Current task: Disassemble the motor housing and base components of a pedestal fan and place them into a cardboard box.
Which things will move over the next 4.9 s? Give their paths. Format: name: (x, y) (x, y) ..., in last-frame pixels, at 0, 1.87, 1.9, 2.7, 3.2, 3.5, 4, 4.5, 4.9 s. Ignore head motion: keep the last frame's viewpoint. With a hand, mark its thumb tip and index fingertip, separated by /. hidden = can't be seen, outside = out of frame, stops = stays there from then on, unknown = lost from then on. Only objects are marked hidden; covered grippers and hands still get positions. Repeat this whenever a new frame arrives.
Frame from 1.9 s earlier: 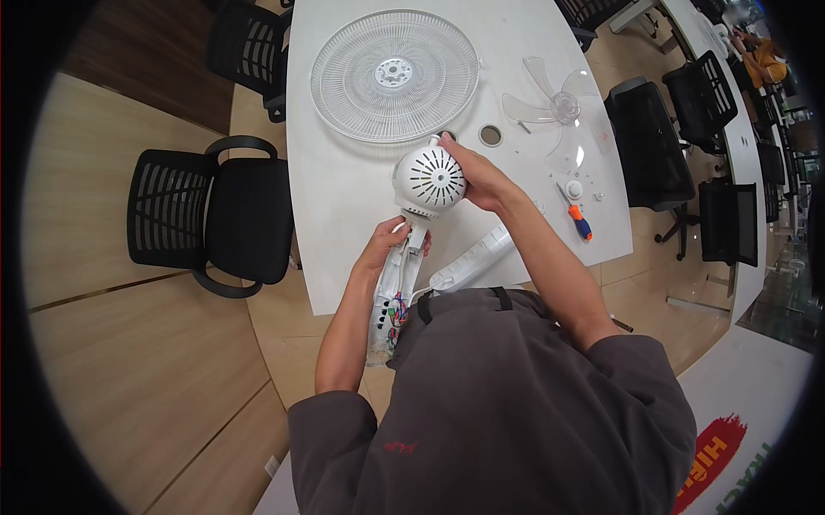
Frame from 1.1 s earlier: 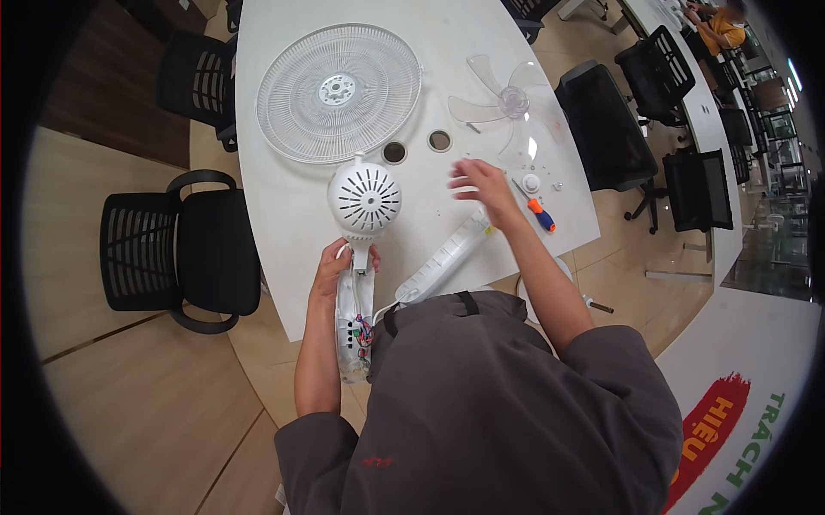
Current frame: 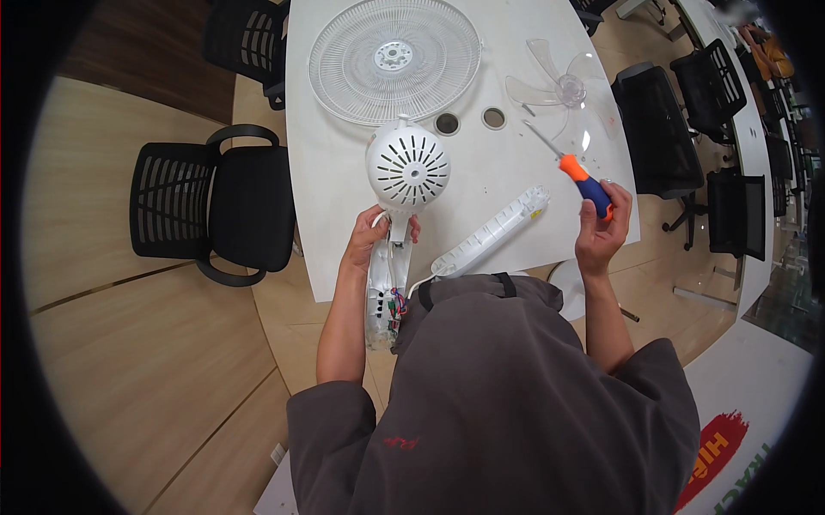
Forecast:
orange and blue screwdriver: (575, 170) (506, 231) (504, 230) (470, 220) (465, 212) (464, 211) (464, 203) (474, 196) (467, 194)
right hand: (589, 201)/(602, 185) (526, 276)/(560, 237) (522, 274)/(555, 236) (482, 267)/(506, 227) (475, 268)/(499, 221) (469, 269)/(498, 230) (487, 258)/(472, 233) (477, 251)/(501, 191) (467, 243)/(493, 186)

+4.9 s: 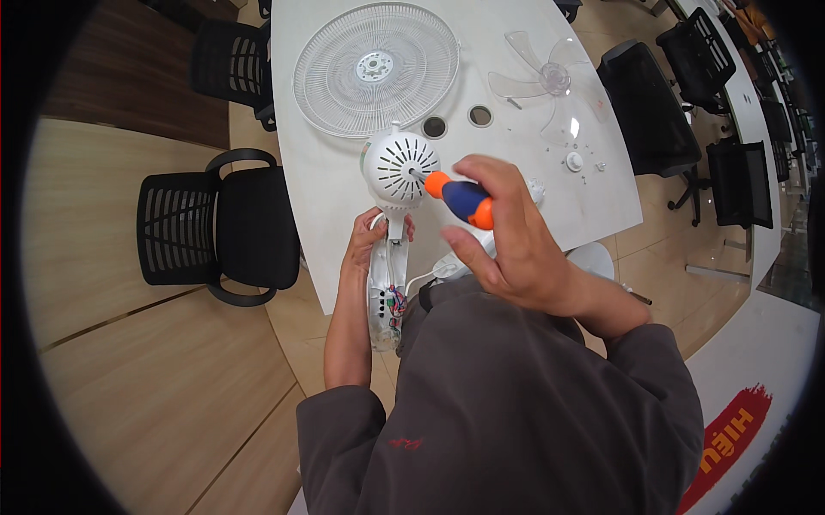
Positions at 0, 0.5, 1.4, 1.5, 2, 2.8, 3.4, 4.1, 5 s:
orange and blue screwdriver: (442, 187) (434, 176) (441, 173) (437, 174) (439, 168) (432, 172) (430, 168) stops
right hand: (445, 234)/(458, 173) (448, 206)/(452, 159) (451, 192)/(464, 147) (444, 199)/(458, 151) (455, 190)/(462, 145) (434, 202)/(449, 154) (435, 194)/(451, 144) (446, 181)/(450, 137) (431, 183)/(450, 138)

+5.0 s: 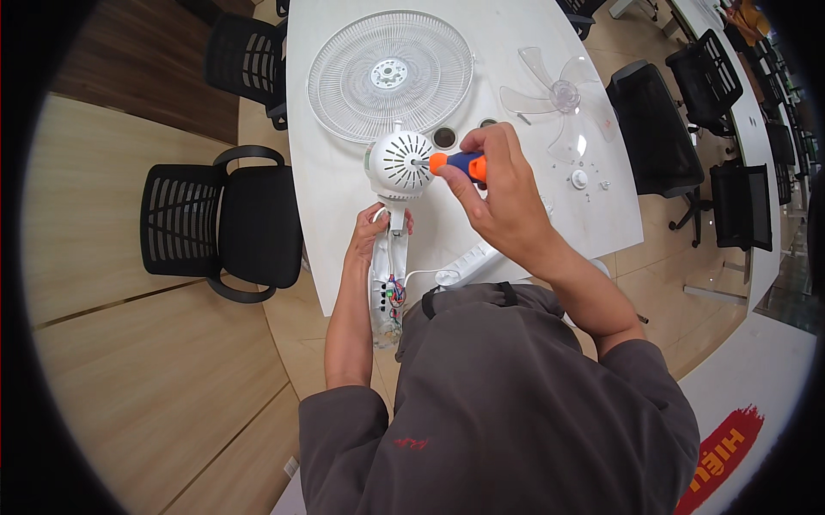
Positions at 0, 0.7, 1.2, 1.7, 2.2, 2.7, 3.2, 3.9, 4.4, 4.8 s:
white fan motor housing with control column: (397, 193) (397, 191) (391, 194) (394, 213) (394, 219) (391, 219) (387, 237) (447, 217) (446, 220) (440, 223)
orange and blue screwdriver: (442, 164) (439, 159) (421, 157) (427, 155) (404, 140) (373, 145) (383, 143) (500, 146) (491, 151) (494, 154)
left hand: (392, 216)/(404, 209) (390, 213)/(403, 209) (386, 217)/(398, 209) (396, 235)/(404, 222) (398, 242)/(402, 227) (393, 239)/(402, 227) (395, 252)/(396, 240) (457, 240)/(455, 225) (460, 238)/(449, 229) (453, 246)/(449, 231)
right hand: (445, 182)/(464, 142) (456, 167)/(469, 133) (428, 164)/(448, 127) (447, 162)/(443, 127) (419, 144)/(408, 108) (387, 149)/(377, 115) (383, 163)/(385, 122) (516, 149)/(508, 118) (506, 155)/(490, 123) (503, 164)/(494, 125)

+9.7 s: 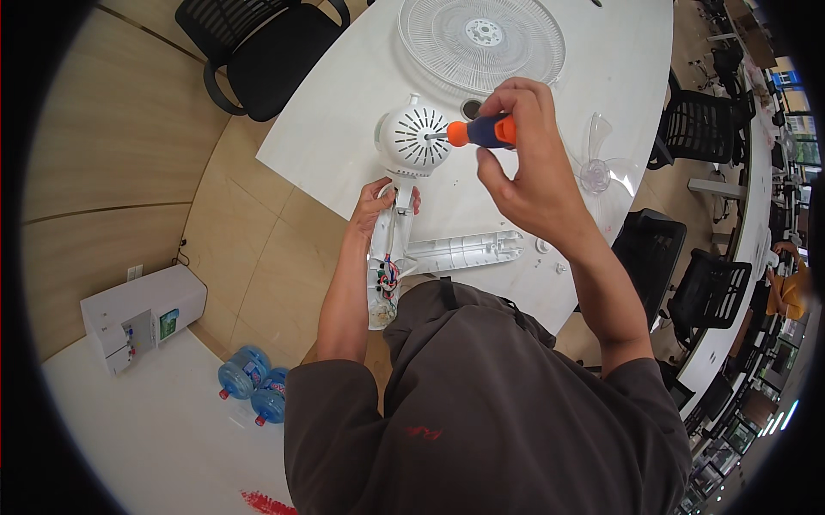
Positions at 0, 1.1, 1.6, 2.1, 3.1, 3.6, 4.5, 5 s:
orange and blue screwdriver: (460, 134) (458, 131) (457, 132) (460, 129) (462, 126) (467, 128) (538, 205) (543, 197)
right hand: (476, 138)/(495, 99) (470, 144)/(490, 106) (479, 137)/(491, 101) (482, 138)/(489, 102) (474, 138)/(487, 95) (491, 135)/(496, 115) (556, 204)/(561, 199) (552, 212)/(560, 204)

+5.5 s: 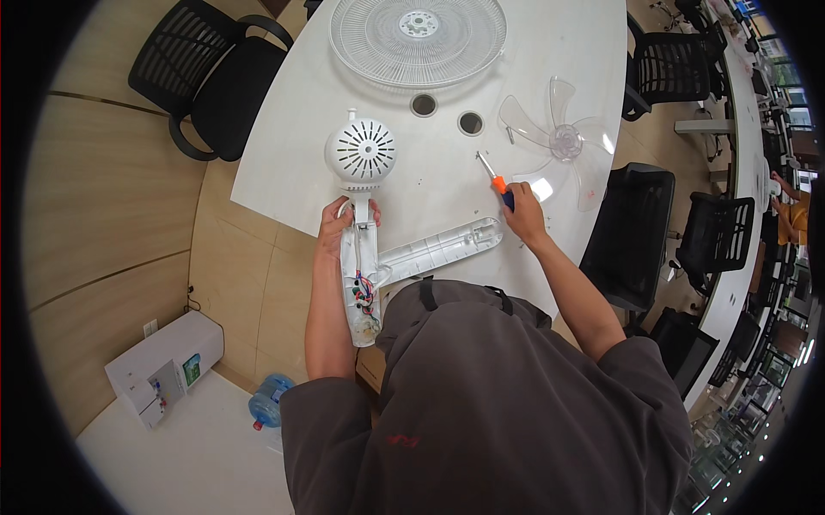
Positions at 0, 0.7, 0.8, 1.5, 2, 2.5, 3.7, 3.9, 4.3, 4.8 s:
white fan motor housing with control column: (361, 184) (368, 188) (372, 187) (382, 183) (386, 178) (385, 178) (383, 185) stops
left hand: (351, 208)/(367, 197) (358, 211)/(372, 198) (367, 214)/(373, 198) (376, 206)/(374, 186) (379, 205)/(377, 181) (380, 205)/(379, 185) (380, 212)/(382, 192) stops
right hand: (508, 205)/(510, 189) (432, 184)/(462, 138) (389, 185)/(431, 123) (394, 161)/(434, 123) (401, 152)/(441, 120) (397, 152)/(444, 113) (393, 185)/(433, 128) (425, 129)/(439, 106) (399, 124)/(410, 125) (399, 112)/(406, 116)

